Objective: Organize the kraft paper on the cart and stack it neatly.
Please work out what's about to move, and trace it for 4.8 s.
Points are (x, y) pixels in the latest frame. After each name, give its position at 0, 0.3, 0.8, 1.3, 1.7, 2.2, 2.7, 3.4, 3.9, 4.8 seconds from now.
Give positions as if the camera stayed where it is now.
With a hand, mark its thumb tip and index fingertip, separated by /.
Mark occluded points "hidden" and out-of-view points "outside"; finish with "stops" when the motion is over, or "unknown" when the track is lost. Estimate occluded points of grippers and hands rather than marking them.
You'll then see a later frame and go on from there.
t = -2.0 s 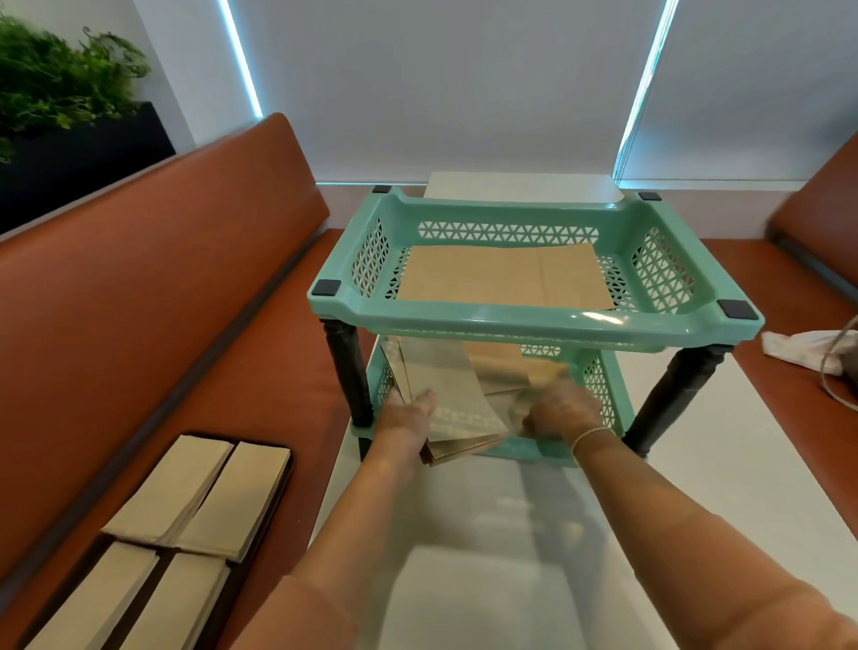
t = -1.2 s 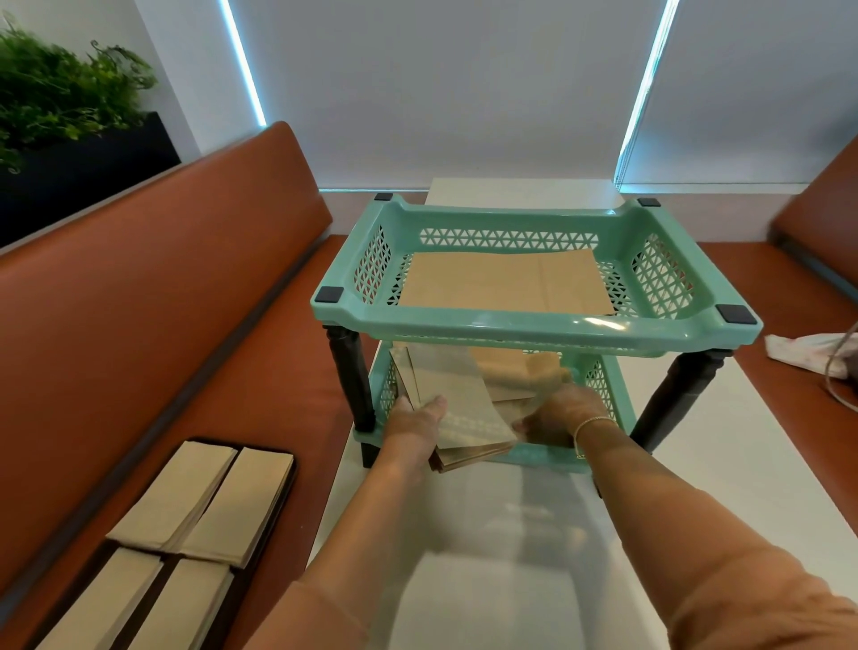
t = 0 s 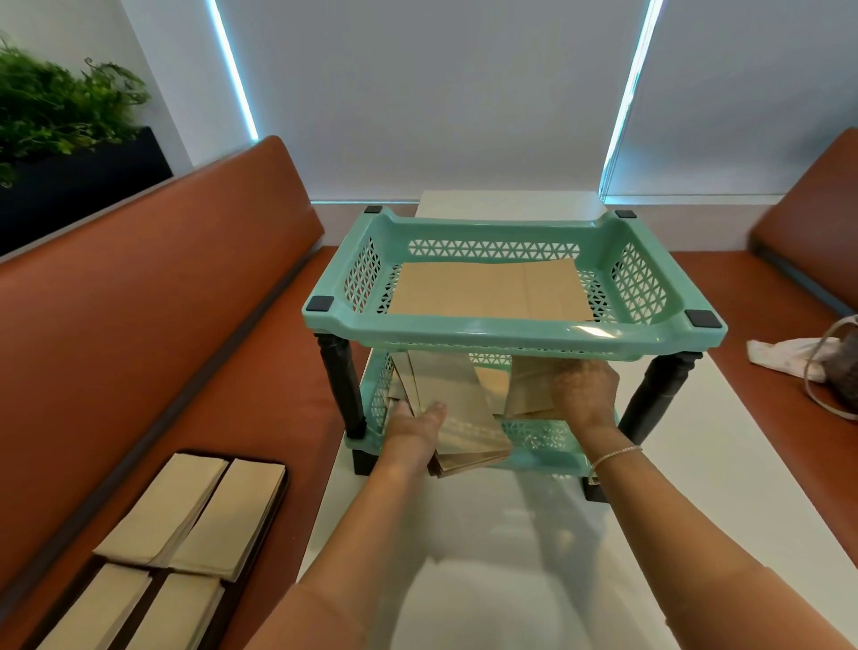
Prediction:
stack of kraft paper bags: (453, 409) (445, 411) (467, 425) (464, 402) (467, 413) (465, 411) (464, 422) (484, 406) (519, 397) (534, 402)
left hand: (442, 396)/(403, 395) (437, 389)/(395, 394) (461, 384)/(448, 387) (437, 372)/(420, 360) (418, 349)/(410, 350) (428, 348)/(407, 351) (474, 391)/(444, 378) (484, 418)/(472, 403) (501, 401)/(465, 388) (474, 396)/(458, 390)
right hand: (572, 371)/(553, 379) (512, 385)/(508, 384) (466, 404)/(462, 394) (512, 369)/(497, 382) (485, 403)/(484, 393) (488, 391)/(509, 381) (457, 385)/(465, 388) (472, 388)/(487, 382) (541, 378)/(537, 378) (557, 390)/(558, 388)

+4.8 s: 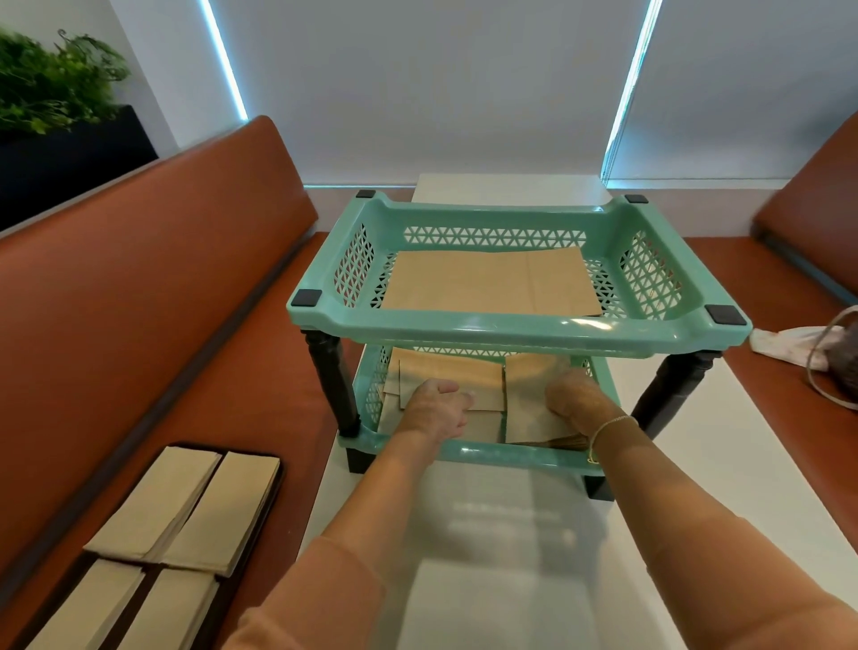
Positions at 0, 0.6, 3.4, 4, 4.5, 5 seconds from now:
stack of kraft paper bags: (536, 398) (528, 397) (543, 437) stops
stack of kraft paper bags: (453, 386) (450, 384) (489, 384) (512, 392) (531, 391) (504, 389)
left hand: (473, 393)/(457, 385) (474, 394)/(459, 386) (423, 384)/(421, 341) (460, 351)/(457, 359) (440, 408)/(433, 379) (450, 354)/(436, 351)
right hand: (559, 385)/(560, 382) (547, 396)/(570, 358) (513, 343)/(518, 340) (501, 383)/(509, 368) (528, 365)/(539, 353) (509, 360)/(516, 351)

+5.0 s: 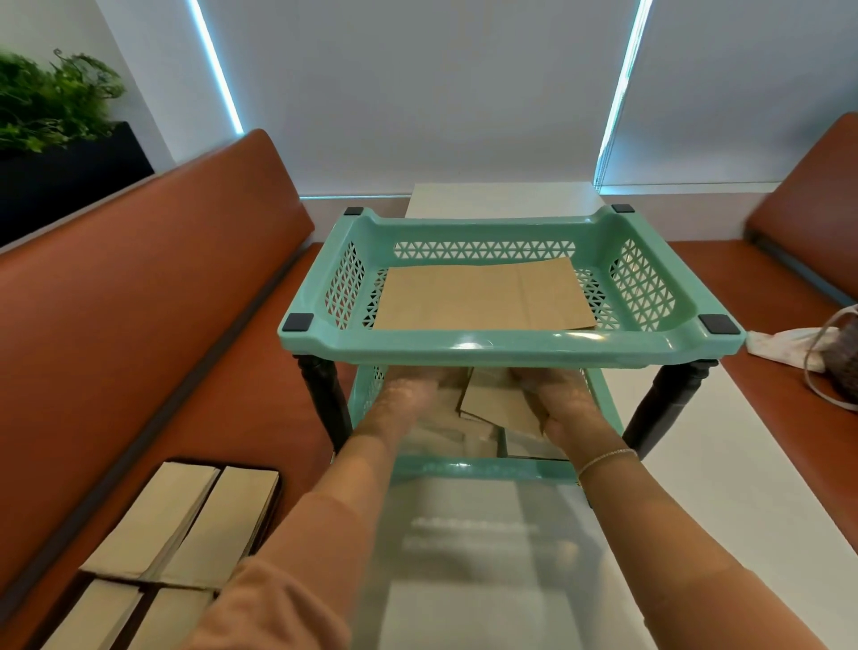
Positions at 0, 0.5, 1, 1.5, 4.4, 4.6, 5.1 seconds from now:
stack of kraft paper bags: (501, 402) (510, 406) (516, 407) (493, 408) (515, 406) (525, 407) (523, 408)
left hand: (447, 365)/(433, 362) (450, 415)/(402, 391) unknown
right hand: (506, 370)/(513, 360) (527, 384)/(532, 376) (533, 379)/(539, 372) (506, 375)/(510, 365) (538, 371)/(547, 359) (542, 384)/(550, 373) (536, 383)/(558, 363)

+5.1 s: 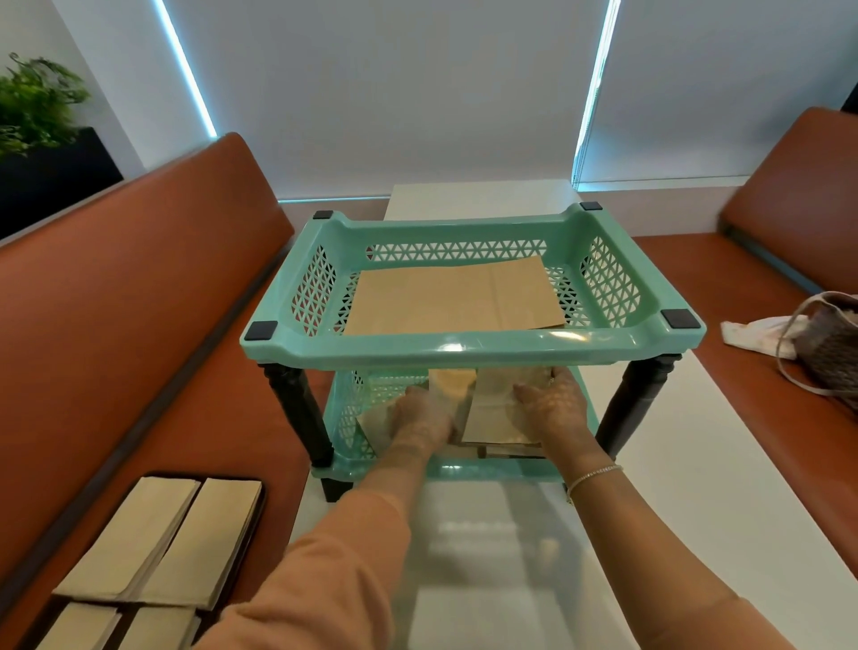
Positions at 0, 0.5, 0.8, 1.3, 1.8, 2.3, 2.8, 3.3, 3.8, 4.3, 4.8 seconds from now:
stack of kraft paper bags: (501, 407) (480, 405) (478, 414) (492, 415) (465, 414) (428, 405) (428, 409) (428, 408) (418, 413) stops
left hand: (447, 413)/(425, 404) (457, 382)/(439, 376) (455, 385)/(437, 386) (427, 428)/(395, 393) (475, 384)/(455, 389) (424, 394)/(403, 368) (417, 407)/(396, 382) (401, 422)/(394, 407) (390, 427)/(374, 424) (380, 427)/(378, 424) (397, 414)/(395, 392)
right hand: (513, 382)/(535, 361) (534, 373)/(520, 374) (497, 384)/(513, 369) (509, 379)/(537, 357) (510, 384)/(505, 380) (457, 397)/(452, 375) (454, 406)/(453, 389) (450, 425)/(450, 401) (450, 424)/(449, 427) (446, 424)/(441, 418) (469, 399)/(477, 384)

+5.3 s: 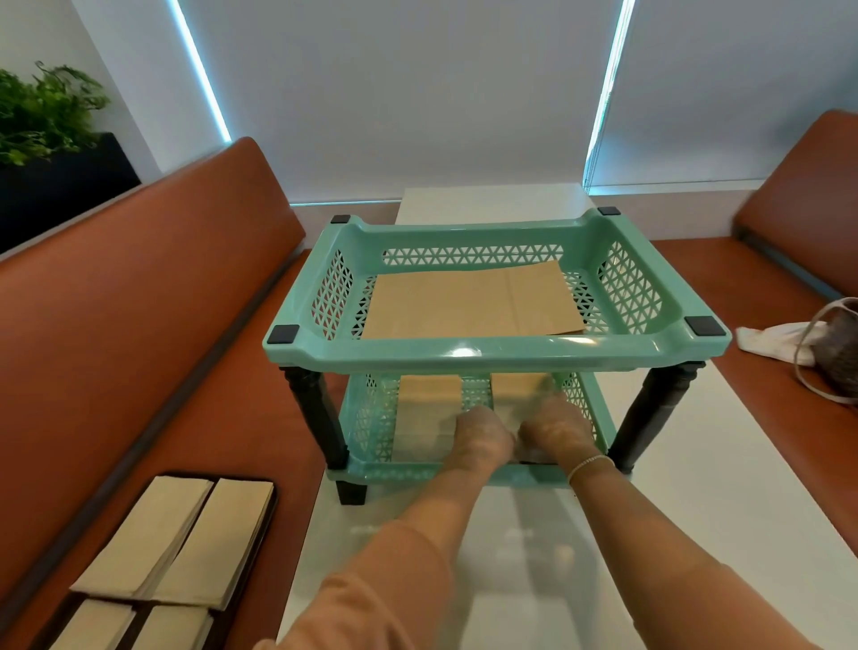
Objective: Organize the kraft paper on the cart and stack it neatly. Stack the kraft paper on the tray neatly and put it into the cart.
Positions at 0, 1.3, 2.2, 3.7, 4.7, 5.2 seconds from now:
stack of kraft paper bags: (526, 413) (523, 389) stops
stack of kraft paper bags: (172, 630) (172, 630) outside (243, 552) (491, 517) (515, 515)
left hand: (497, 429)/(486, 429) (190, 591)/(196, 582) outside outside/(102, 635) (464, 560)/(464, 520) (490, 619)/(475, 590)
right hand: (522, 435)/(540, 398) (258, 565)/(269, 554) (137, 638)/(156, 607) (131, 618)/(165, 523) (547, 570)/(570, 543) (569, 616)/(578, 574)

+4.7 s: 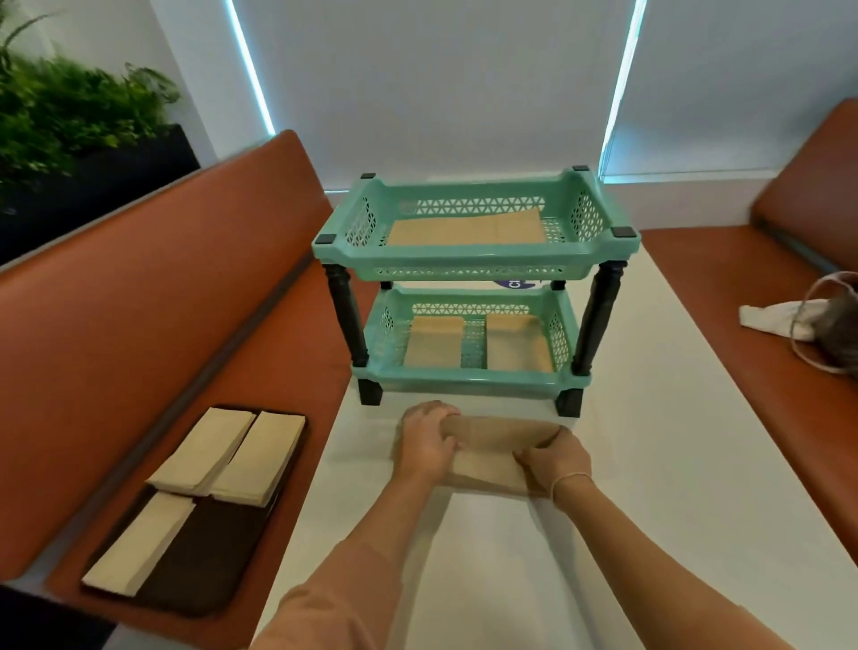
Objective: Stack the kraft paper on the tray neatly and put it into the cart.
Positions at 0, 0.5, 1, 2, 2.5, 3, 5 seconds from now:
stack of kraft paper bags: (491, 453) (485, 463) (473, 530) (488, 507) (465, 516) (456, 542) (427, 323)
left hand: (454, 439)/(456, 412) (465, 451)/(454, 426) (464, 502)/(441, 471) (472, 507)/(463, 467) (435, 494)/(433, 468) (452, 520)/(446, 508) (421, 341)/(411, 344)
right hand: (519, 449)/(542, 436) (528, 463)/(538, 439) (510, 524)/(522, 495) (512, 531)/(501, 494) (540, 501)/(517, 476) (521, 505)/(498, 481) (439, 335)/(449, 342)

